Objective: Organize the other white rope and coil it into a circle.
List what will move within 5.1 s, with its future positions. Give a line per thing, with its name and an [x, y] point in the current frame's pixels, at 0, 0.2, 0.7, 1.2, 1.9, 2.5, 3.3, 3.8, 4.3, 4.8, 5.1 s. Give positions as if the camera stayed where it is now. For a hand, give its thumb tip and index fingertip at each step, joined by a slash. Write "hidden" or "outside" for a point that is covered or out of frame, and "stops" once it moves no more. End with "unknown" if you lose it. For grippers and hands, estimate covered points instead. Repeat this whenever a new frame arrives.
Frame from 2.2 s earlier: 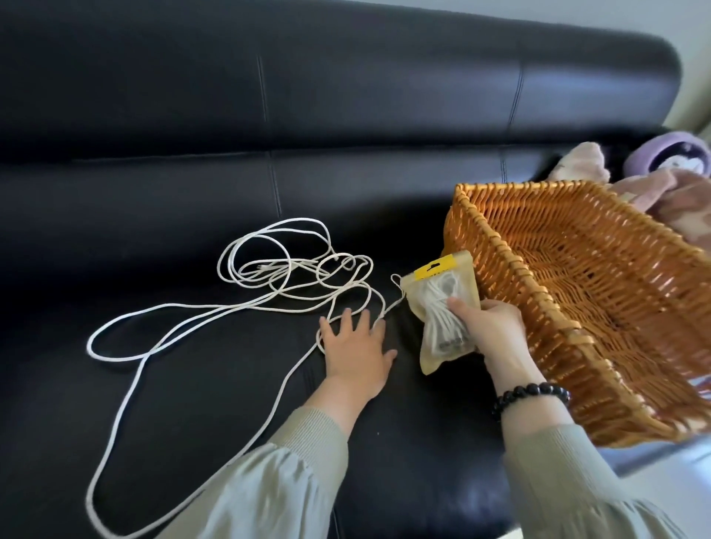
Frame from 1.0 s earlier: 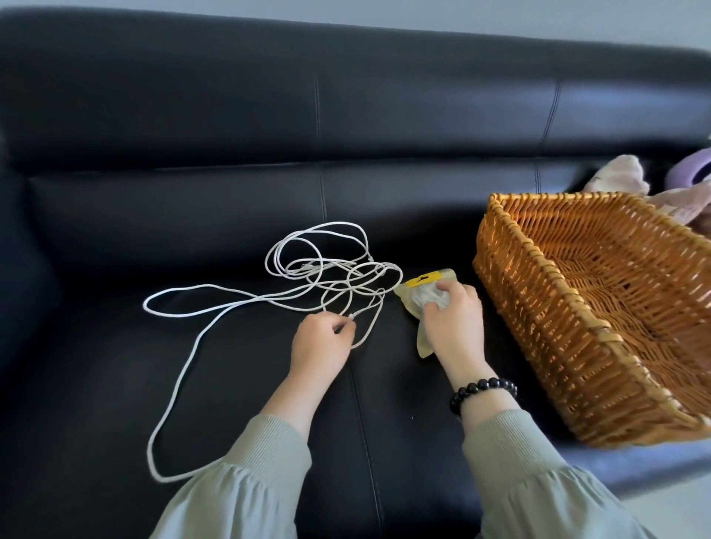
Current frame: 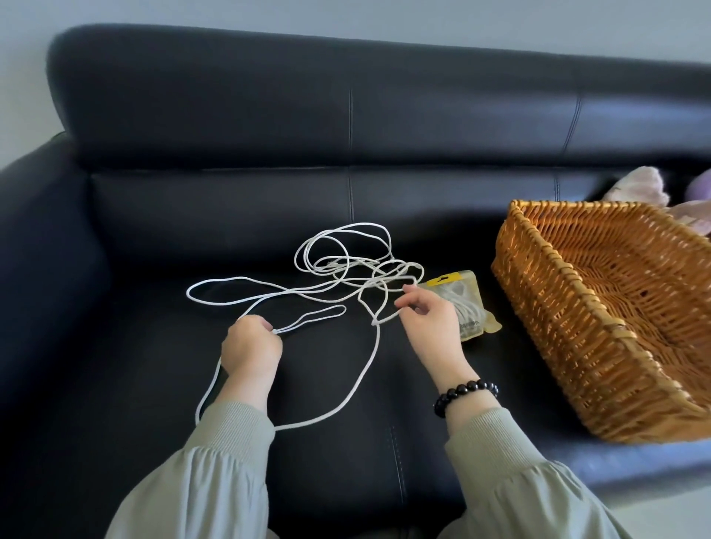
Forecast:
long white rope: [361, 289] [354, 283] [353, 288] [351, 282] [335, 308] [348, 301] [350, 284] [336, 266] [351, 276] [353, 287] [345, 280]
thin white cable: [333, 300] [337, 306] [337, 261] stops
left hand: [260, 338]/[267, 324] [275, 327]/[283, 314] [324, 327]/[318, 284] [330, 289]/[339, 293] [303, 306]/[323, 316] [309, 301]/[328, 297] [322, 278]/[333, 267] [291, 259]/[295, 236] [323, 281]/[328, 264] [321, 302]/[318, 328] [312, 288]/[326, 306]
right hand: [407, 309]/[394, 303] [396, 303]/[388, 296] [416, 308]/[417, 273] [439, 327]/[420, 299] [394, 319]/[382, 258] [386, 287]/[393, 281] [383, 230]/[381, 236] [363, 218]/[358, 218] [360, 268]/[345, 269] [410, 284]/[396, 293] [410, 275]/[394, 280]

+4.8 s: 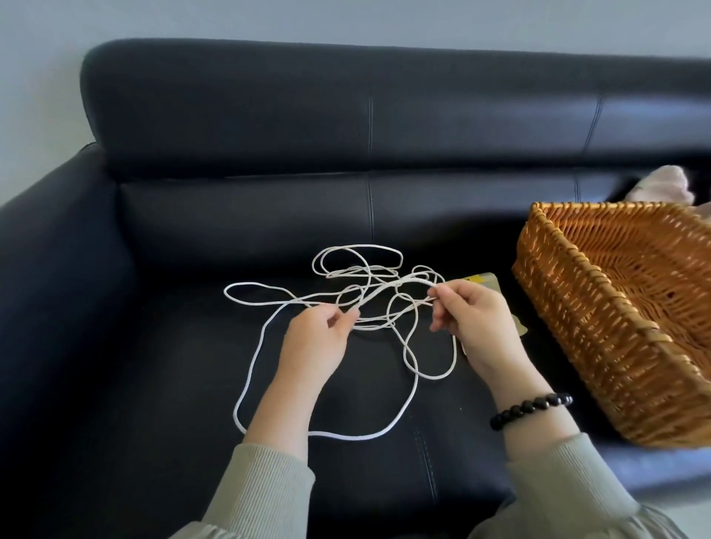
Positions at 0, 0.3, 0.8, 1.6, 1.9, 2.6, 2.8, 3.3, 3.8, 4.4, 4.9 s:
long white rope: [380, 291] [372, 283] [359, 295] [365, 293] [365, 299] [397, 320] [395, 318] [384, 320] [385, 293] [377, 285] [356, 288]
left hand: [352, 307]/[350, 332] [343, 294]/[357, 311] [356, 275]/[368, 275] [341, 261]/[336, 285] [337, 276]/[351, 289] [419, 365]/[399, 371] [410, 349]/[379, 364] [401, 353]/[372, 372] [393, 301]/[371, 332] [351, 268]/[356, 300] [346, 271]/[381, 287]
right hand: [440, 289]/[427, 298] [439, 280]/[424, 284] [383, 320]/[369, 317] [389, 300]/[364, 304] [416, 276]/[399, 276] [424, 278]/[424, 281] [422, 282]/[428, 283] [412, 310]/[380, 275] [431, 286]/[432, 286] [433, 268]/[442, 294] [422, 280]/[420, 287]

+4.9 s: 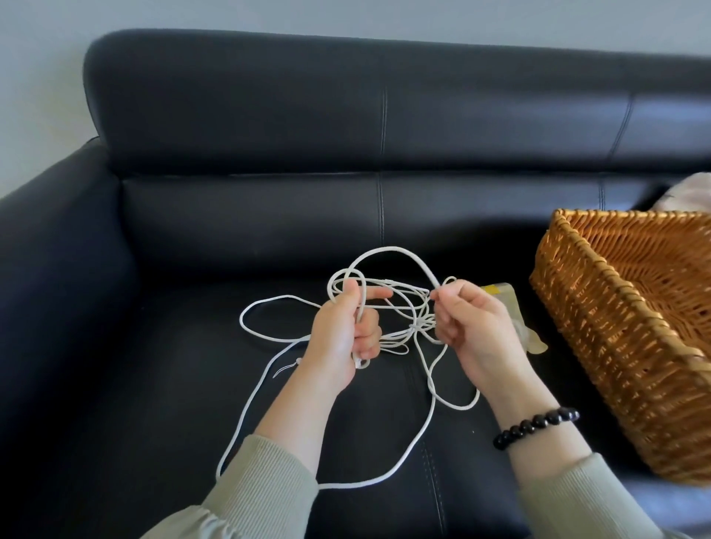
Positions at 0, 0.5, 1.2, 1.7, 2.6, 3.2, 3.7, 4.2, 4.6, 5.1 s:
long white rope: [363, 300] [363, 285] [351, 332] [353, 300] [362, 317] [377, 319] [392, 344] [380, 328] [348, 299] [347, 294]
left hand: [353, 280]/[391, 299] [381, 287]/[396, 304] [324, 260]/[331, 300] [358, 280]/[351, 316] [353, 276]/[368, 281] [408, 354]/[406, 347] [415, 387]/[383, 401] [406, 339]/[387, 381] [359, 270]/[363, 315] [365, 283]/[367, 327]
right hand: [436, 293]/[434, 302] [385, 338]/[391, 354] [403, 339]/[402, 340] [416, 302]/[418, 272] [436, 293]/[429, 237] [414, 297]/[414, 255] [395, 295]/[406, 296] [418, 296]/[427, 310] [440, 330]/[429, 322] [418, 329]/[408, 290]

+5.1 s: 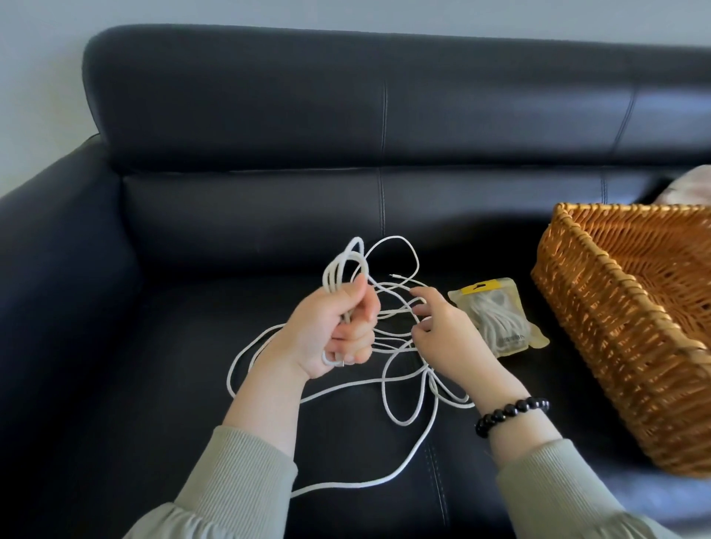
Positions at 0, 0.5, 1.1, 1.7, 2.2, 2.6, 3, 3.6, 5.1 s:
long white rope: [349, 289] [369, 302] [329, 300] [326, 294] [316, 320] [300, 299] [356, 305] [387, 341] [348, 297]
left hand: [366, 277]/[369, 322] [394, 309]/[393, 348] [339, 265]/[362, 282] [356, 277]/[351, 307] [281, 255]/[297, 284] [307, 264]/[310, 292] [393, 315]/[371, 331] [418, 381]/[380, 384] [368, 283]/[372, 312]
right hand: [419, 323]/[410, 285] [391, 319]/[389, 327] [386, 315]/[384, 325] [375, 325]/[378, 338] [403, 333]/[410, 346] [416, 320]/[405, 332] [411, 305]/[402, 309] [388, 311]/[395, 316] [410, 314]/[409, 339]

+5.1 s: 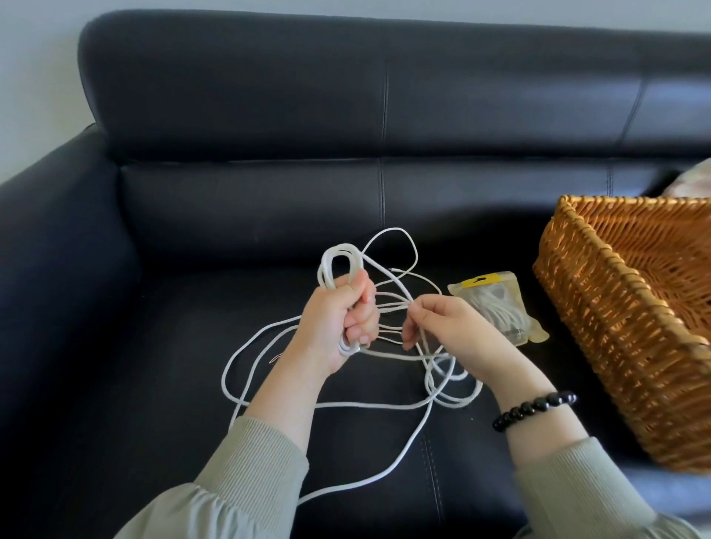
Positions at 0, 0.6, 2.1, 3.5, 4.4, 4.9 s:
long white rope: [344, 289] [324, 290] [314, 297] [387, 322] [335, 283] [327, 289]
left hand: [364, 274]/[367, 303] [338, 262]/[352, 268] [323, 264]/[326, 286] [405, 344]/[394, 368] [354, 277]/[375, 272] [339, 264]/[363, 265]
right hand: [407, 307]/[406, 331] [383, 327]/[378, 340] [390, 348]/[400, 347] [405, 290]/[434, 315] [448, 270]/[425, 281] [385, 325]/[378, 346]

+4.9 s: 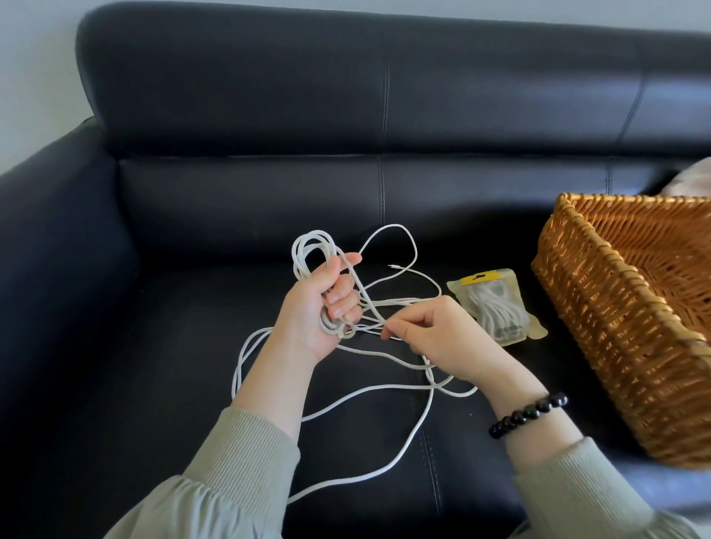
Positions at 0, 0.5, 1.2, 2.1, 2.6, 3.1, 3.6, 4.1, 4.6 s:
long white rope: [328, 283] [338, 286] [400, 322] [301, 284] [304, 286] [273, 259] [383, 310] [401, 336] [387, 317]
left hand: [340, 259]/[364, 260] [360, 265]/[371, 272] [413, 361]/[398, 368] [318, 258]/[333, 265] [304, 247]/[322, 251] [296, 260]/[311, 257] [395, 304]/[394, 350] [400, 384]/[392, 380] [394, 350]/[387, 365]
right hand: [385, 320]/[379, 341] [392, 317]/[400, 343] [411, 310]/[413, 311] [396, 327]/[385, 348] [373, 330]/[384, 336] [437, 298]/[436, 315] [420, 286]/[413, 296] [426, 281]/[426, 285] [414, 282]/[400, 297]

